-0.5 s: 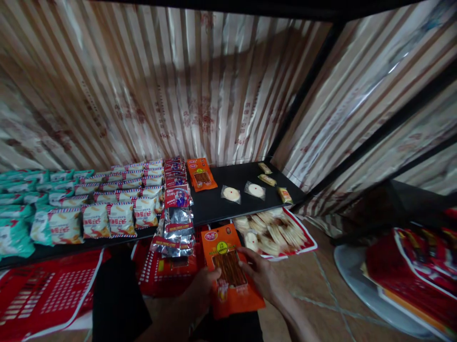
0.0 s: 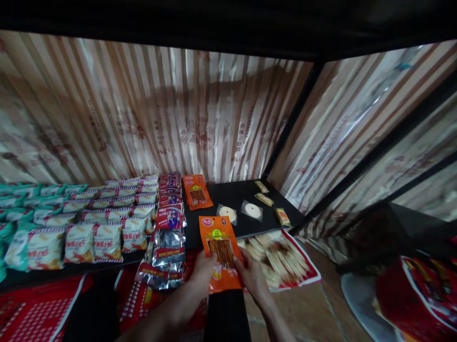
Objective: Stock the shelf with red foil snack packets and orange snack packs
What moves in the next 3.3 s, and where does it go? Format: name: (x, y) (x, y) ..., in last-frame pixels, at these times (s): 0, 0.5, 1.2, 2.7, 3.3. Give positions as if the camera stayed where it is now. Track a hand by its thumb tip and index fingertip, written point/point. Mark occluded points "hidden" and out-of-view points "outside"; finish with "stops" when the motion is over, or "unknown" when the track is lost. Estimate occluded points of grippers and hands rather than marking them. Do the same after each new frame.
orange snack pack: (221, 253) (209, 215) (200, 199) stops
left hand: (220, 250)/(218, 250) (209, 220)/(197, 215) (206, 206)/(204, 205) (208, 205)/(203, 204) (215, 215)/(213, 211)
right hand: (235, 256)/(230, 248) (221, 217)/(217, 212) (211, 201)/(207, 200) (211, 200)/(211, 195) (223, 207)/(220, 198)

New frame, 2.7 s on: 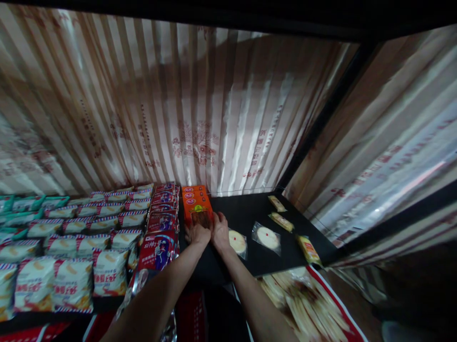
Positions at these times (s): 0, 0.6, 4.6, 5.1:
left hand: (209, 228)/(203, 225) (217, 246)/(215, 238) outside outside/(212, 334)
right hand: (213, 222)/(213, 213) (227, 232)/(225, 220) outside outside

